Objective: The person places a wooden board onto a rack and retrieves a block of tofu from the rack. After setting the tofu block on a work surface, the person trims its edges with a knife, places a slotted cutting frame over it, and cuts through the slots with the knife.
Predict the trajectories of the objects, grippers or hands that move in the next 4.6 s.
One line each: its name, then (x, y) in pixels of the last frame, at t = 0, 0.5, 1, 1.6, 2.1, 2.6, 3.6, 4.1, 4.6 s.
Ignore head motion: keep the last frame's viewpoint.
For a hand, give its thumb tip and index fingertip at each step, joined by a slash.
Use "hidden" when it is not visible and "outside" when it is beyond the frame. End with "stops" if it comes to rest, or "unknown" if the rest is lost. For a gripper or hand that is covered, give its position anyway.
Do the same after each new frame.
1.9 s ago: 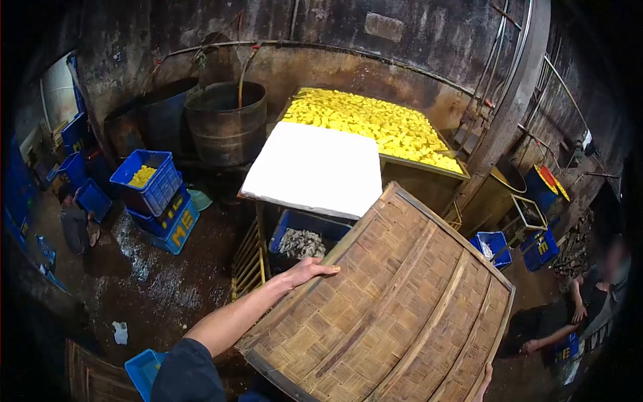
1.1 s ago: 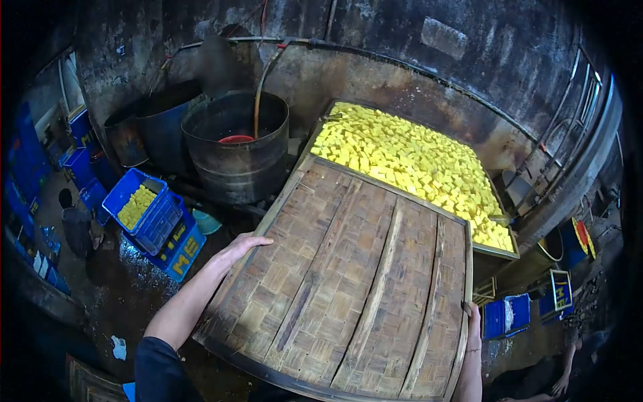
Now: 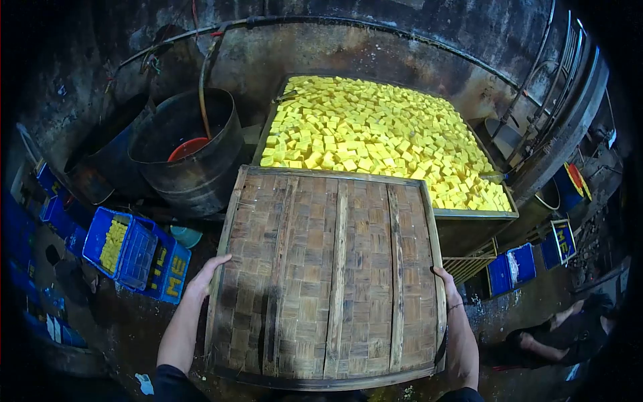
woven bamboo tray with wooden frame: (327, 276) (319, 272) (311, 267) (319, 282) (328, 275) hidden (339, 232) (331, 266) (323, 285)
yellow-brown wooden board with two battens: hidden hidden hidden hidden hidden hidden (348, 277) (345, 269) (336, 269)

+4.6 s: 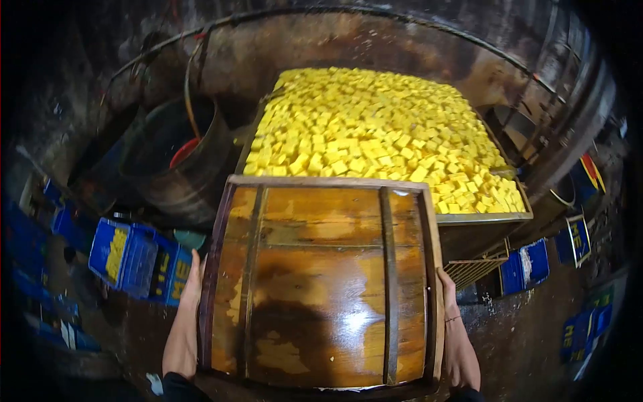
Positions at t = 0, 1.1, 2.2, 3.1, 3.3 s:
woven bamboo tray with wooden frame: (320, 281) (333, 298) stops
yellow-brown wooden board with two battens: (320, 281) (299, 303) outside hidden hidden
left hand: (199, 247)/(210, 248) (235, 350)/(205, 328) outside unknown
right hand: (440, 264)/(428, 268) (386, 372)/(424, 341) outside unknown

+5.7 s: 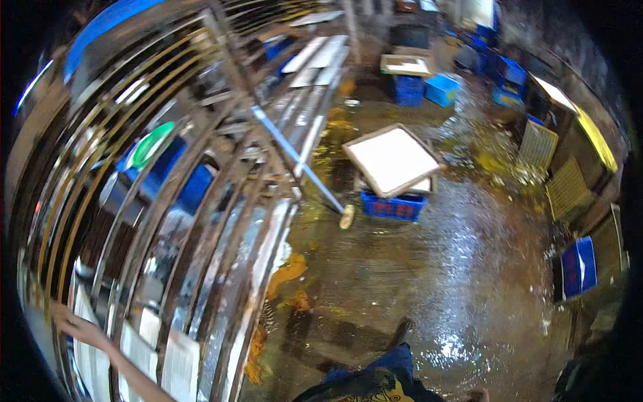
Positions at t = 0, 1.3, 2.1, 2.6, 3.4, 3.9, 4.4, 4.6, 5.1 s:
woven bamboo tray with wooden frame: (553, 96) (553, 96) (553, 96) (553, 96) (553, 100) (549, 98) (552, 101) (556, 108) (547, 112)
white tofu slab with cut lines: (554, 93) (554, 93) (554, 93) (554, 93) (554, 97) (549, 96) (552, 99) (556, 106) (548, 112)
left hand: (76, 307)/(68, 303) (499, 128)/(497, 128) (481, 101)/(479, 102) (532, 73)/(532, 71) (546, 82)/(541, 83) (546, 81)/(547, 83) (558, 98)/(563, 105) (574, 113)/(577, 120) (573, 117)/(574, 123)
right hand: (469, 378)/(471, 381) (524, 213)/(523, 216) (530, 135)/(529, 136) (551, 124)/(550, 125) (565, 103)/(564, 109) (548, 94)/(548, 99) (531, 80)/(530, 84) (536, 84)/(535, 87) (528, 88)/(525, 91)

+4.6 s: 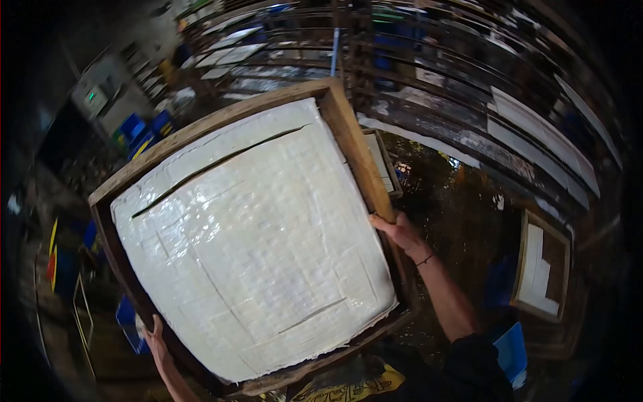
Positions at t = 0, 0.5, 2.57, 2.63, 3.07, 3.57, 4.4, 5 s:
woven bamboo tray with wooden frame: (256, 241) (301, 177) (338, 186) stops
white tofu slab with cut lines: (256, 241) (299, 176) (337, 185) stops
left hand: (151, 315)/(146, 315) (215, 168)/(215, 172) (316, 198)/(316, 196) (316, 205)/(315, 205) (344, 215)/(340, 218) (413, 185)/(410, 189) (474, 136)/(478, 140) (556, 90)/(557, 87)
right hand: (372, 217)/(369, 215) (385, 187)/(390, 193) (368, 298)/(365, 301) (372, 327)/(367, 328) (423, 294)/(421, 295) (512, 280)/(508, 281) (562, 165)/(557, 158) (573, 96)/(574, 95)

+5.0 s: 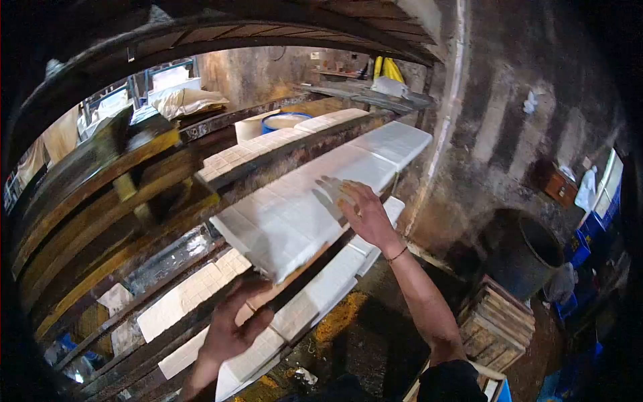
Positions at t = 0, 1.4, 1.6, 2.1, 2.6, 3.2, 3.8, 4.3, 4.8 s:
white tofu slab with grid imprint: (394, 143) (394, 143) (394, 143) (394, 143) (389, 151) (393, 153) (418, 158) (448, 165) (484, 254)
white tofu slab with grid imprint: (296, 209) (319, 195) (351, 169) stops
left hand: (271, 312)/(268, 287) (201, 221)/(203, 212) (309, 200)/(287, 183) (399, 150)/(390, 138) (361, 138)/(351, 139) (355, 131)/(344, 137) (420, 134)/(407, 141) (484, 177)/(483, 193) (545, 254)/(549, 263)
right hand: (342, 200)/(341, 185) (399, 181)/(390, 181) (423, 151)/(421, 150) (402, 141)/(397, 133) unknown

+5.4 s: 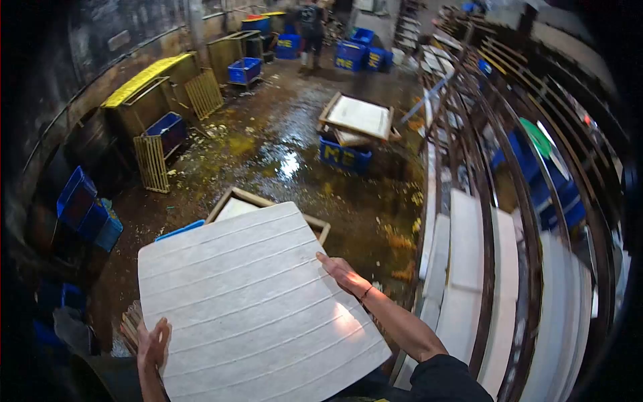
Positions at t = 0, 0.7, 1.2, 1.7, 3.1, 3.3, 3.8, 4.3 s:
white tofu slab with grid imprint: (251, 307) (295, 127) (257, 77) (200, 79) (137, 92) (137, 90) (141, 84) (136, 81)
left hand: (164, 320)/(155, 310) (226, 130)/(221, 134) (205, 78)/(199, 89) (171, 64)/(166, 74) (117, 93)/(115, 98) (116, 97)/(114, 102) (118, 106)/(116, 113) (122, 100)/(119, 106)
right hand: (319, 253)/(329, 271) (337, 85)/(332, 94) (294, 37)/(287, 45) (226, 37)/(222, 44) (153, 71)/(153, 74) (152, 70)/(152, 74) (173, 82)/(176, 84) (159, 78)/(156, 80)

